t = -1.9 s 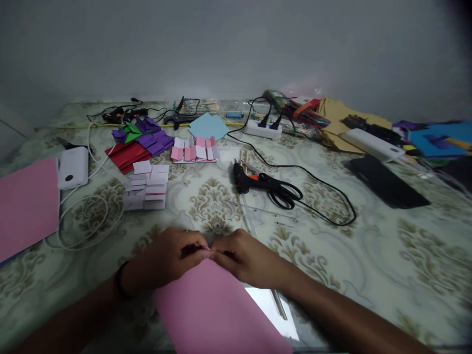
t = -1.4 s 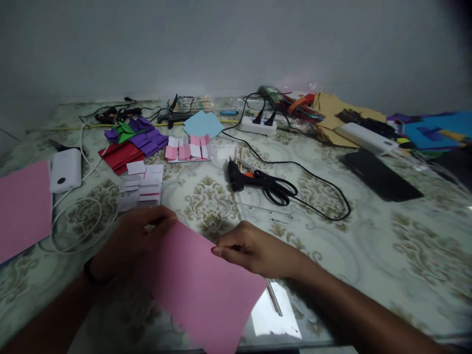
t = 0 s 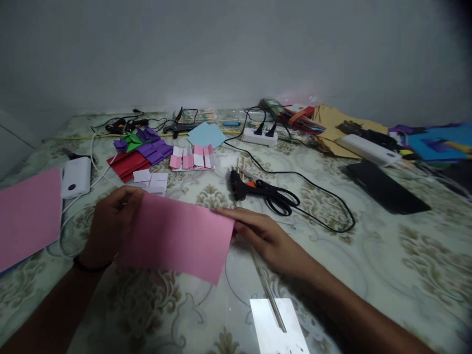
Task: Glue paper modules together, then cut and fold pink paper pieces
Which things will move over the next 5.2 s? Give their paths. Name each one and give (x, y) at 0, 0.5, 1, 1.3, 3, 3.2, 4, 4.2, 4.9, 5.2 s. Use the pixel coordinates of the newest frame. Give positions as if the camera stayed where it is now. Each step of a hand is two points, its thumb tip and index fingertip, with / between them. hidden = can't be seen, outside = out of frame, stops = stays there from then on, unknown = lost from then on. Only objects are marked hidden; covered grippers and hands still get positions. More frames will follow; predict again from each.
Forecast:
folded pink paper sheet: (178, 237) (193, 222) (189, 220) (195, 224) (204, 228) (206, 244) (211, 280) (211, 283) (208, 290) (189, 320)
left hand: (141, 193)/(144, 199) (158, 204)/(160, 201) unknown
right hand: (233, 226)/(213, 214) (236, 224)/(230, 244) (236, 209)/(244, 240) (232, 216)/(237, 232) (240, 205)/(236, 219) (231, 214)/(232, 233) (220, 225)/(231, 244) (219, 227)/(237, 242) (218, 229)/(236, 250) (194, 258)/(213, 273)

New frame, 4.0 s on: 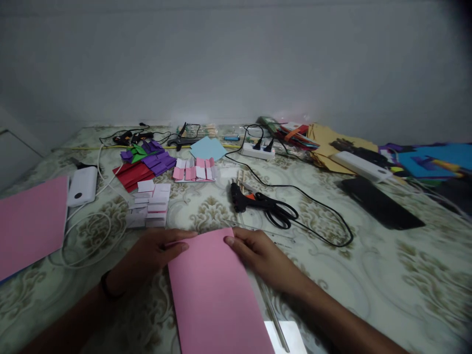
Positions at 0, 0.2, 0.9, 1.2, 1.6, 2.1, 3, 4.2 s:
folded pink paper sheet: (214, 293) (213, 296) (210, 303) (191, 335) (180, 314) (180, 274) (186, 307) (201, 274)
left hand: (189, 243)/(196, 237) (189, 246)/(197, 240) (190, 252)/(196, 245) (196, 264)/(194, 270) (173, 237)/(172, 249) (158, 216)/(156, 224) (173, 235)/(169, 246) (174, 235)/(172, 243)
right hand: (223, 237)/(233, 256) (221, 238)/(239, 254) (221, 241)/(239, 263) (197, 269)/(215, 286) (197, 270)/(219, 286) (254, 272)/(268, 296) (190, 251)/(192, 256) (227, 240)/(227, 248)

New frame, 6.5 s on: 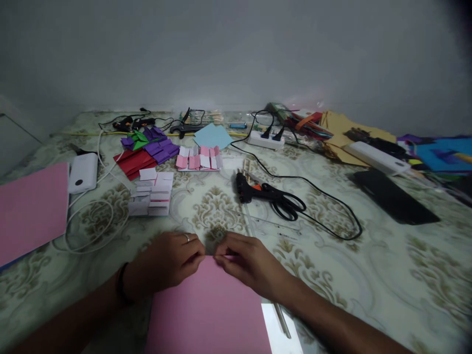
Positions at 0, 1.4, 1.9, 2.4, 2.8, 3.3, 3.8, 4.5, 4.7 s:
folded pink paper sheet: (206, 309) (213, 274) (208, 277) (207, 295) (204, 294) (199, 279) (197, 266) (214, 311) (212, 319)
left hand: (196, 252)/(196, 263) (178, 217)/(175, 225) (181, 223)/(182, 227) (190, 245)/(192, 255) (191, 244)/(194, 253) (185, 234)/(184, 244) (178, 227)/(174, 236) (199, 259)/(202, 269) (199, 266)/(203, 278)
right hand: (217, 257)/(219, 264) (233, 238)/(233, 245) (233, 242)/(233, 248) (227, 253)/(228, 259) (226, 254)/(227, 260) (237, 248)/(238, 253) (259, 230)/(263, 234) (219, 265)/(221, 272) (215, 273)/(217, 283)

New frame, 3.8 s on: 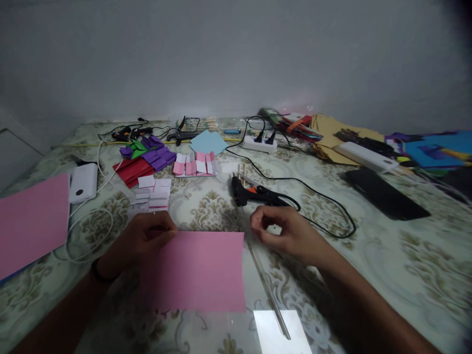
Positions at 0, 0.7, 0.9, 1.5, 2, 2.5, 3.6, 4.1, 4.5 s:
folded pink paper sheet: (195, 269) (212, 314) (211, 323) (190, 295) (195, 297) (193, 311) (203, 305) (217, 271) (223, 255)
left hand: (176, 232)/(173, 241) (197, 263)/(201, 273) (198, 270)/(202, 282) (181, 245)/(177, 254) (182, 252)/(184, 259) (191, 261)/(194, 270) (188, 259)/(190, 267) (176, 242)/(177, 248) (174, 230)/(172, 236)
right hand: (254, 232)/(258, 236) (217, 268)/(219, 275) (213, 276)/(216, 286) (233, 269)/(239, 281) (229, 254)/(235, 265) (221, 263)/(230, 275) (222, 251)/(228, 264) (243, 221)/(245, 233) (255, 210)/(257, 223)

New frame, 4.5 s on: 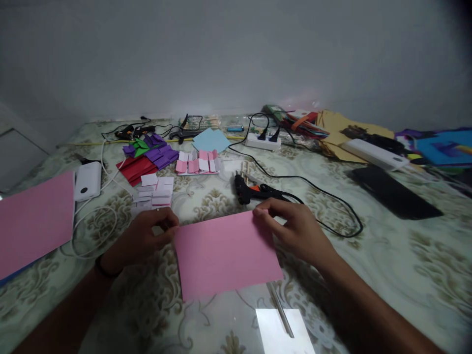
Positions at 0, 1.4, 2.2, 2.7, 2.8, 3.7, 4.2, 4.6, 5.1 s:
folded pink paper sheet: (225, 253) (213, 271) (222, 273) (232, 289) (231, 291) (198, 270) (198, 251) (217, 306) (218, 314)
left hand: (176, 228)/(174, 234) (176, 222)/(175, 230) (180, 226)/(178, 232) (187, 236)/(186, 244) (189, 240)/(188, 248) (175, 222)/(175, 227) (173, 214)/(171, 220) (198, 253)/(200, 260) (203, 264)/(208, 270)
right hand: (257, 208)/(259, 222) (239, 242)/(242, 250) (253, 213)/(249, 217) (237, 246)/(236, 252) (238, 253)/(237, 257) (243, 247)/(242, 250) (262, 226)/(261, 229) (223, 260)/(222, 264) (226, 276)/(225, 275)

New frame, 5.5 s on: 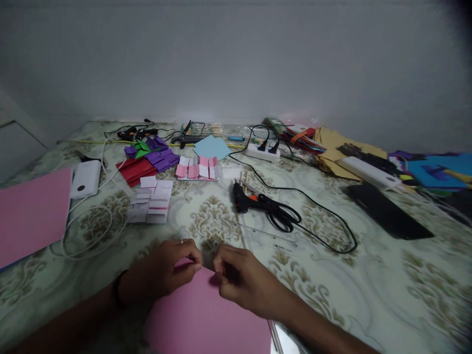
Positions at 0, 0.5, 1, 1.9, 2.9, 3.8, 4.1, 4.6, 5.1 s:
folded pink paper sheet: (207, 319) (188, 292) (188, 270) (194, 288) (196, 331) (203, 314) (208, 296) (218, 283) (208, 299)
left hand: (192, 264)/(195, 272) (172, 232)/(169, 239) (165, 221)/(163, 228) (176, 240)/(178, 244) (186, 276)/(191, 280) (176, 270)/(180, 272) (168, 255)/(170, 256) (164, 232)/(162, 235) (181, 251)/(179, 261)
right hand: (224, 284)/(224, 280) (230, 271)/(230, 270) (243, 250)/(246, 254) (223, 254)/(226, 262) (218, 280)/(216, 285) (227, 273)/(226, 277) (237, 261)/(234, 265) (244, 253)/(243, 255) (231, 260)/(231, 263)

